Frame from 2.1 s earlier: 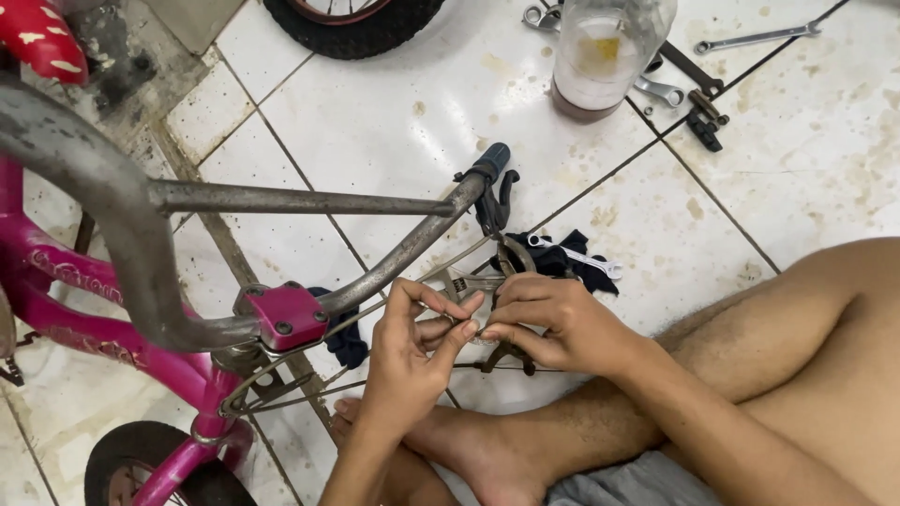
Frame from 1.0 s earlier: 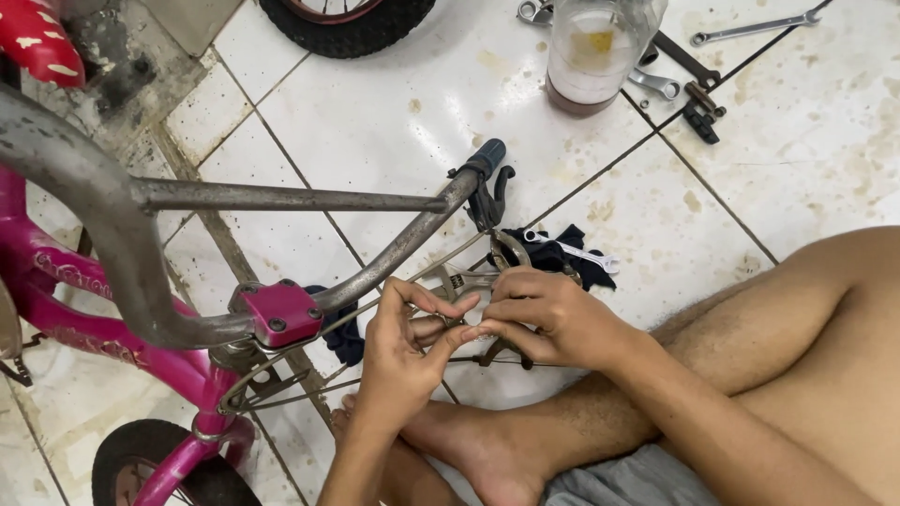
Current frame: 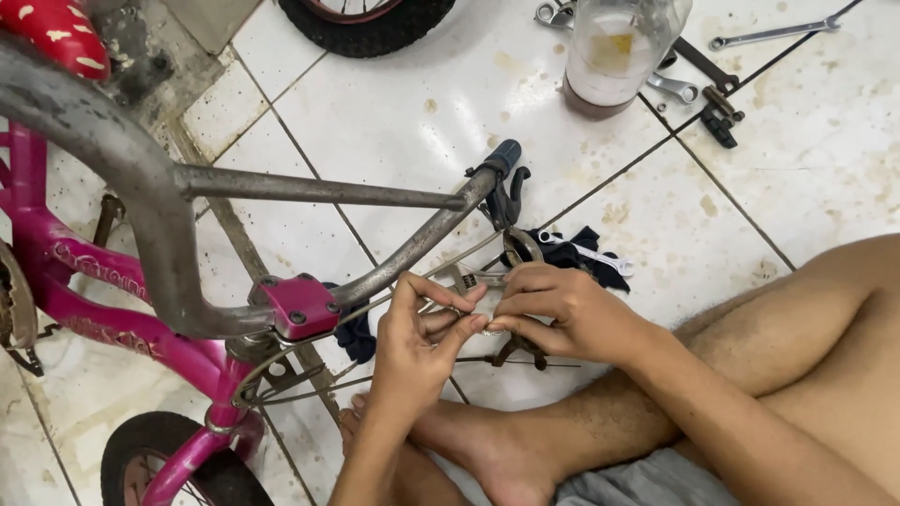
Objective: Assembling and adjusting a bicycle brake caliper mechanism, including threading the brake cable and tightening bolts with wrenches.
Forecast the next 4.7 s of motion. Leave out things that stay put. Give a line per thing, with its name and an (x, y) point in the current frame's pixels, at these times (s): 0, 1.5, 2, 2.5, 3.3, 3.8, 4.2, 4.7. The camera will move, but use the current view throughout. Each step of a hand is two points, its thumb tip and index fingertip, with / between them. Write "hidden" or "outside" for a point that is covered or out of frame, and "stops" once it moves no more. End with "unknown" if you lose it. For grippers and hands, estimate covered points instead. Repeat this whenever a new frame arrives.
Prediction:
metal brake caliper without pads: (485, 315) (545, 333) (538, 324) (556, 316) (570, 275) (562, 279) (560, 267) (530, 252)
left hand: (479, 322)/(442, 304) (472, 370)/(455, 342) (468, 350)/(455, 309) (484, 354)/(485, 317) (558, 312)/(545, 280) (552, 320)/(541, 306) (526, 298)/(565, 318) (482, 274)/(524, 302)
right hand: (502, 327)/(500, 321) (577, 339)/(535, 251) (574, 331)/(539, 244) (582, 319)/(543, 241) (593, 292)/(574, 211) (598, 289)/(568, 209) (619, 234)/(576, 209) (590, 272)/(566, 233)

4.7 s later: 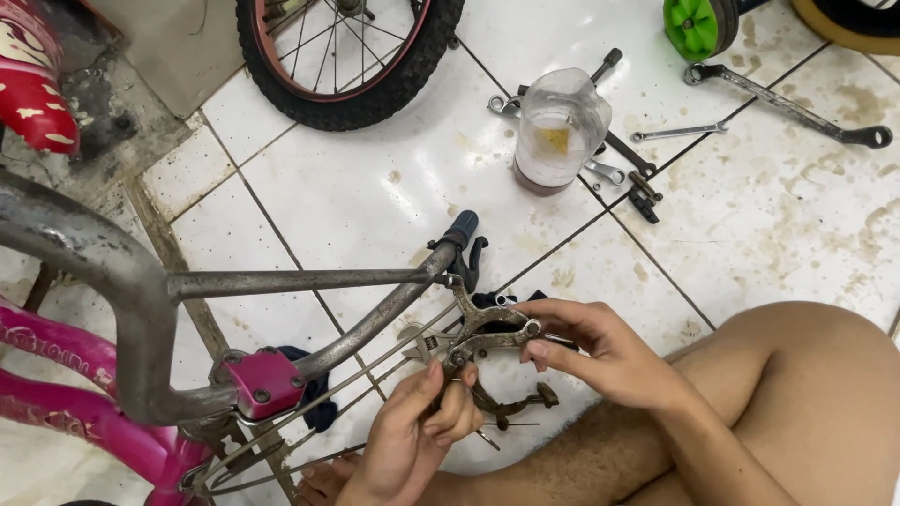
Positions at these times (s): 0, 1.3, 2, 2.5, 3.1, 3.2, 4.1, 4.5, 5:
metal brake caliper without pads: (478, 335) (465, 336) (469, 320) (463, 327) (471, 341) (471, 342) (463, 375) (462, 413) (461, 408)
left hand: (433, 357)/(474, 383) (416, 360)/(469, 377) (417, 370)/(452, 361) (400, 372)/(440, 368) (398, 376)/(440, 384) (401, 377)/(441, 385) (435, 400)/(440, 362) (463, 395)/(473, 367) (444, 407)/(467, 373)
right hand: (533, 353)/(510, 316) (509, 339)/(511, 343) (517, 335)/(512, 339) (516, 339)/(505, 367) (516, 352)/(499, 341) (516, 353)/(500, 342) (503, 432)/(492, 383) (468, 478)/(478, 429) (463, 464)/(457, 327)

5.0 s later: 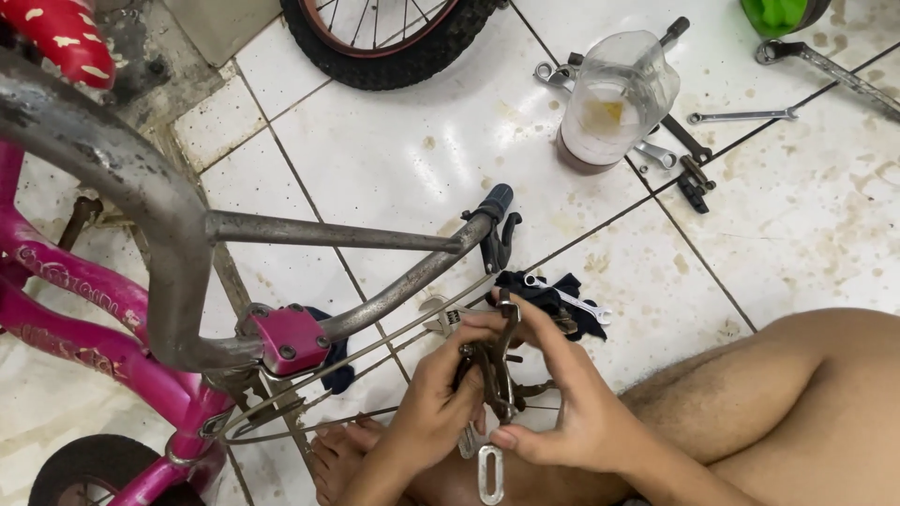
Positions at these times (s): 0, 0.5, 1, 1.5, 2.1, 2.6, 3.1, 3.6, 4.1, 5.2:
metal brake caliper without pads: (495, 377) (491, 377) (492, 396) (496, 394) (504, 375) (508, 346) (500, 376) (504, 369) (500, 369) (476, 340)
left hand: (474, 374)/(501, 343) (487, 384)/(475, 354) (490, 428)/(493, 376) (497, 428)/(488, 383) (487, 406)/(463, 314) (446, 377)/(455, 321) (462, 416)/(457, 396) (459, 414)/(473, 404) (461, 405)/(462, 389) (457, 388)/(424, 353)
right hand: (497, 432)/(501, 293) (505, 453)/(479, 365) (506, 476)/(501, 314) (517, 481)/(500, 326) (541, 434)/(521, 293) (543, 389)/(531, 261) (542, 376)/(510, 325) (541, 364)/(506, 343) (520, 379)/(504, 349) (488, 370)/(486, 314)

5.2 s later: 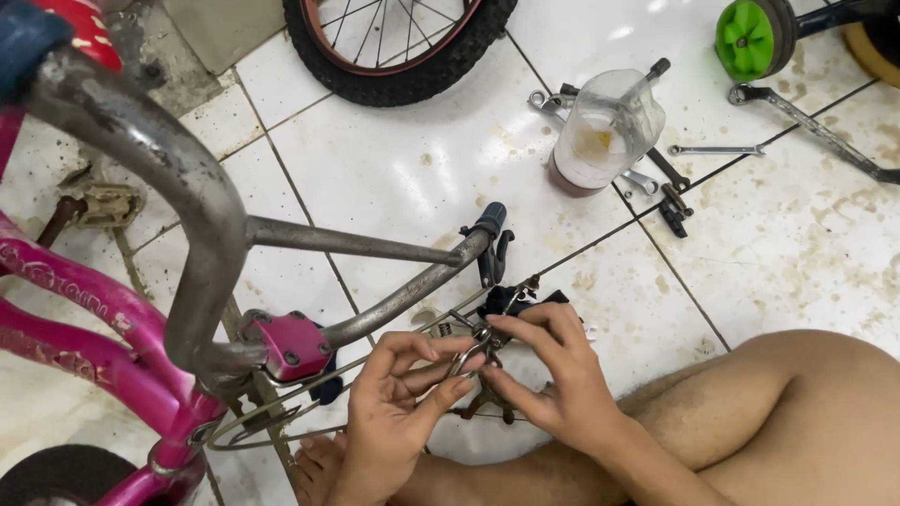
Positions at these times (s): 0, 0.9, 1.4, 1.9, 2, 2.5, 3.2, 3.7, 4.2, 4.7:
metal brake caliper without pads: (481, 346) outside outside outside outside outside outside (185, 495) (203, 477) (200, 470)
left hand: (462, 393)/(431, 358) outside outside outside outside outside outside outside (181, 500)/(111, 474) (197, 495)/(125, 469)
right hand: (491, 375)/(491, 320) outside/(262, 488) outside/(182, 500) outside/(199, 487) (245, 500)/(220, 479) (224, 502)/(212, 479) (214, 501)/(204, 478) (221, 482)/(222, 453) (239, 466)/(225, 447) (218, 477)/(215, 454)

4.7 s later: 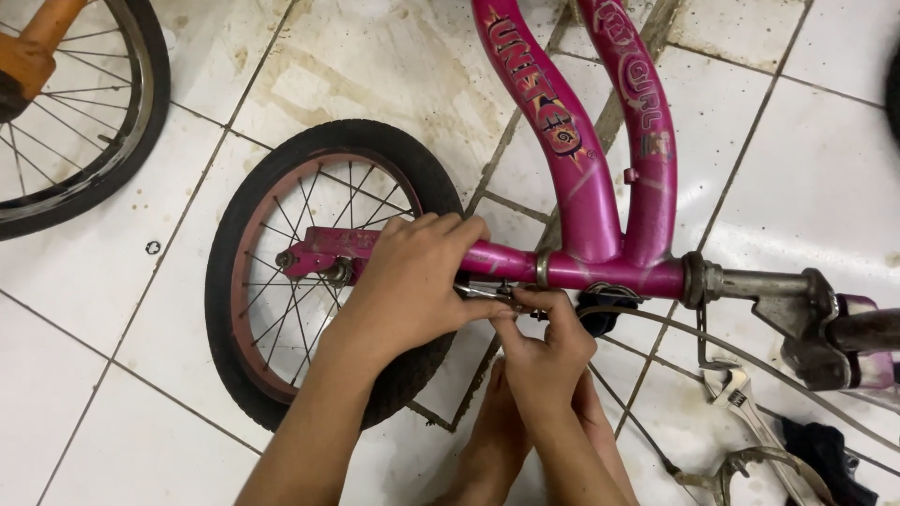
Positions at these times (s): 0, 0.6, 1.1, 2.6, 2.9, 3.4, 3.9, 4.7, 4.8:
metal brake caliper without pads: (492, 295) (489, 300) (500, 431) outside outside outside outside outside outside
left hand: (502, 322)/(478, 247) (504, 340)/(477, 254) (487, 287)/(465, 264) (467, 319)/(458, 289) (481, 421)/(483, 420) (755, 462)/(781, 443) (705, 444)/(749, 415) (718, 446)/(742, 422) (715, 445)/(750, 429)
right hand: (496, 314)/(517, 299) (484, 317)/(518, 305) (599, 373)/(547, 382) outside outside outside outside/(867, 494) outside outside

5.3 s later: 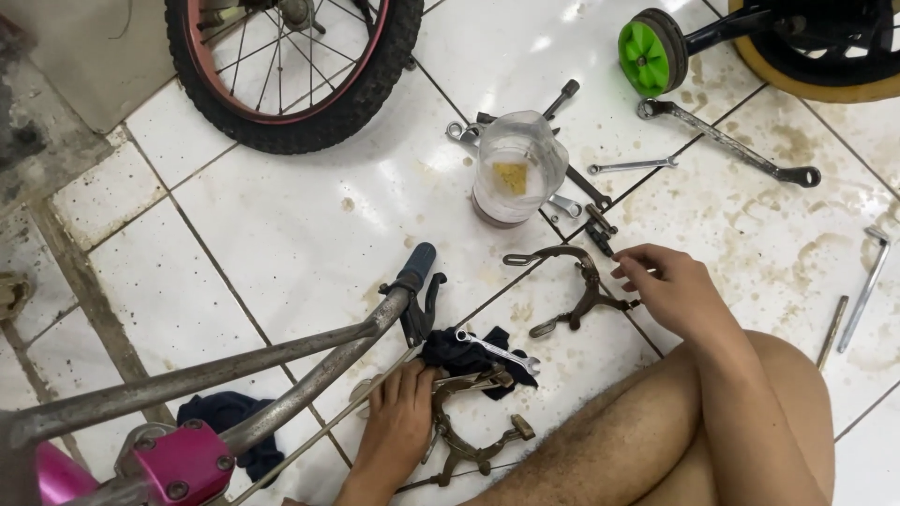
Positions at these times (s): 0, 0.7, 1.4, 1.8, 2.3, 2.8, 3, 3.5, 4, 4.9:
metal brake caliper without pads: (586, 281) (586, 281) (584, 279) (582, 280) (666, 225) (589, 227) (580, 240) (605, 273) stops
rusty brake caliper with cable: (472, 424) (472, 424) (472, 424) (472, 424) (472, 424) (472, 424) (472, 424) (472, 424) (461, 404) (451, 391)
black rag: (475, 357) (475, 357) (475, 357) (475, 357) (475, 357) (475, 357) (475, 357) (475, 357) (469, 352) (477, 332)
left hand: (426, 406)/(429, 372) (430, 405)/(432, 368) (430, 407)/(434, 372) (427, 406)/(433, 370) (427, 402)/(430, 367) (425, 402)/(429, 367) (425, 404)/(428, 368) (416, 407)/(417, 377) (399, 412)/(400, 385) (388, 394)/(379, 382)
right hand: (624, 264)/(617, 263) (578, 245)/(555, 221) (583, 293)/(590, 268) (582, 296)/(575, 270) (663, 245)/(661, 215) (612, 266)/(579, 232) (594, 272)/(577, 235) (479, 423)/(467, 366) (481, 393)/(469, 358) (444, 412)/(445, 391)

